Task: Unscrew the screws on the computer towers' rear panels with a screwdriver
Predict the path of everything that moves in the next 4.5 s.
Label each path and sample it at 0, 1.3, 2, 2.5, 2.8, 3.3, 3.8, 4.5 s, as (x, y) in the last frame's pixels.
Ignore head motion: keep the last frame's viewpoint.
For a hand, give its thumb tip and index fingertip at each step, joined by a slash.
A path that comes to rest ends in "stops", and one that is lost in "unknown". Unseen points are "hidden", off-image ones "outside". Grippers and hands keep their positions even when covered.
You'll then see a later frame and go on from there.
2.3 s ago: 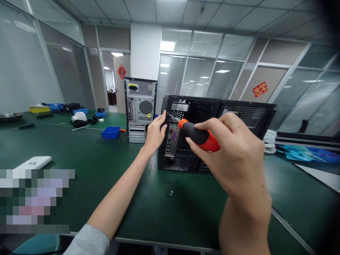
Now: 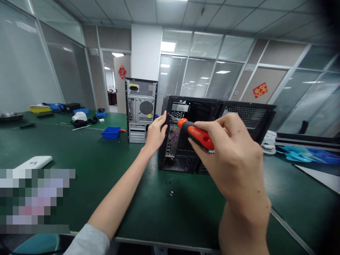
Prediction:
orange and black screwdriver: (194, 132) (195, 133) (193, 133) (192, 133) (189, 132) (185, 133) (188, 132) (189, 130)
right hand: (195, 133)/(197, 131) (189, 132)/(202, 134) (187, 131)/(199, 139) (187, 129)/(199, 138) (185, 128)/(195, 137) (181, 134)/(184, 131) (194, 137)/(189, 135) (196, 134)/(189, 125)

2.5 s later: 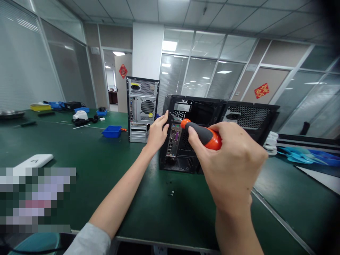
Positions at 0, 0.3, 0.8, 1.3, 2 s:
orange and black screwdriver: (198, 132) (195, 132) (191, 132) (194, 131) (196, 129)
right hand: (193, 128)/(205, 138) (191, 127)/(201, 137) (187, 133)/(190, 131) (201, 137)/(195, 134) (202, 134)/(196, 124)

